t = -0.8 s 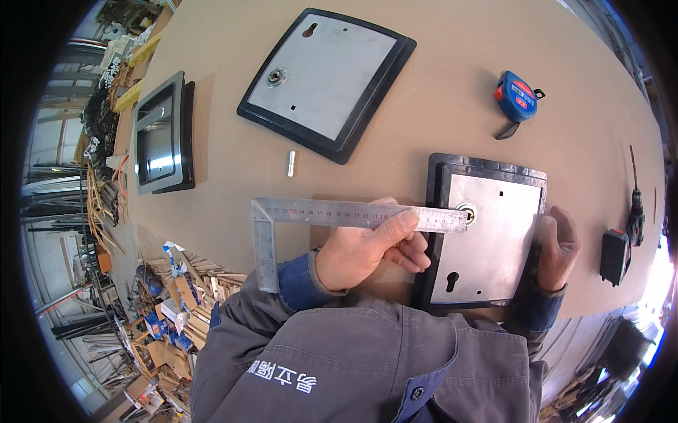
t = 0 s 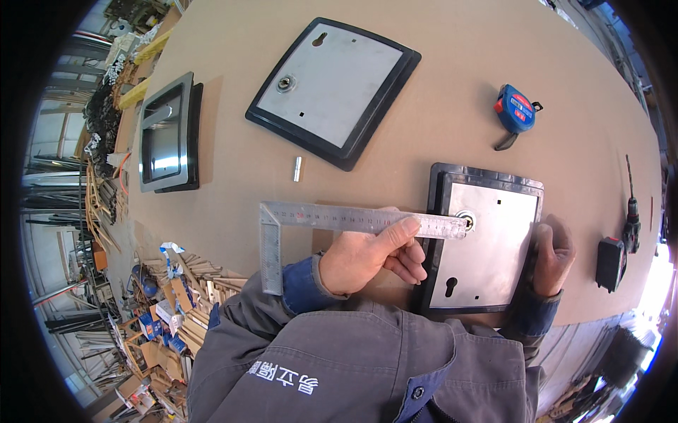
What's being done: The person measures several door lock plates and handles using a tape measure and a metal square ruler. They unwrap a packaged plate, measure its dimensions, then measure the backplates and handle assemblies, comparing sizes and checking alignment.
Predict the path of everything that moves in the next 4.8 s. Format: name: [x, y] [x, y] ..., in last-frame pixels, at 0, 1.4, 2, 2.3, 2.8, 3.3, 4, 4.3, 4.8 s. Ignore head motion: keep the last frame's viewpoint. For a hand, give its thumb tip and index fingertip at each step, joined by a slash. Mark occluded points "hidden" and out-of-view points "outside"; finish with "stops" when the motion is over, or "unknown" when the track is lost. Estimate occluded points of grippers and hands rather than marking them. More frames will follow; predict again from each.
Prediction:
metal square ruler: [337, 219] [332, 211] [210, 323] [205, 348] [161, 290] [123, 240] [167, 256] [194, 278] [286, 367]
long wooden strip: hidden hidden hidden hidden hidden [84, 217] [116, 161] [105, 152] [64, 188]
left hand: [411, 221]/[419, 239] [424, 231]/[425, 242] [212, 333]/[212, 311] [191, 331]/[170, 310] [186, 268]/[167, 244] [182, 251]/[186, 243] [129, 166]/[125, 158] [112, 153]/[111, 146] [50, 248]/[43, 237]
right hand: [544, 227]/[542, 221] [560, 200]/[556, 188] [276, 314]/[277, 293] [209, 304]/[214, 278] [142, 274]/[154, 272] [97, 218]/[106, 217] [134, 247]/[137, 241] [175, 295]/[173, 285] [321, 390]/[319, 381]

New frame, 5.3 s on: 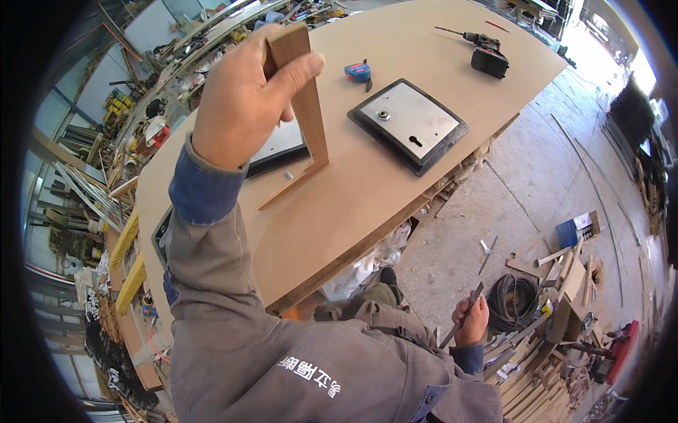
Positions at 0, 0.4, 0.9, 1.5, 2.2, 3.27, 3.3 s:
metal square ruler: [458, 324] [463, 277] [465, 225] [530, 178] [410, 93] [398, 104] [398, 104]
long wooden strip: [305, 100] [330, 37] [398, 195] [289, 84] [336, 50] [331, 63] [330, 64]
left hand: [318, 59]/[303, 59] [310, 18]/[309, 31] [342, 172]/[341, 159] [359, 153]/[351, 147] [365, 150]/[353, 148] [366, 148]/[358, 146] [366, 148]/[358, 146]
right hand: [474, 293]/[467, 299] [451, 275]/[443, 280] [469, 234]/[463, 232] [523, 169]/[520, 170] [421, 85]/[413, 85] [400, 103]/[390, 103] [400, 103]/[390, 103]

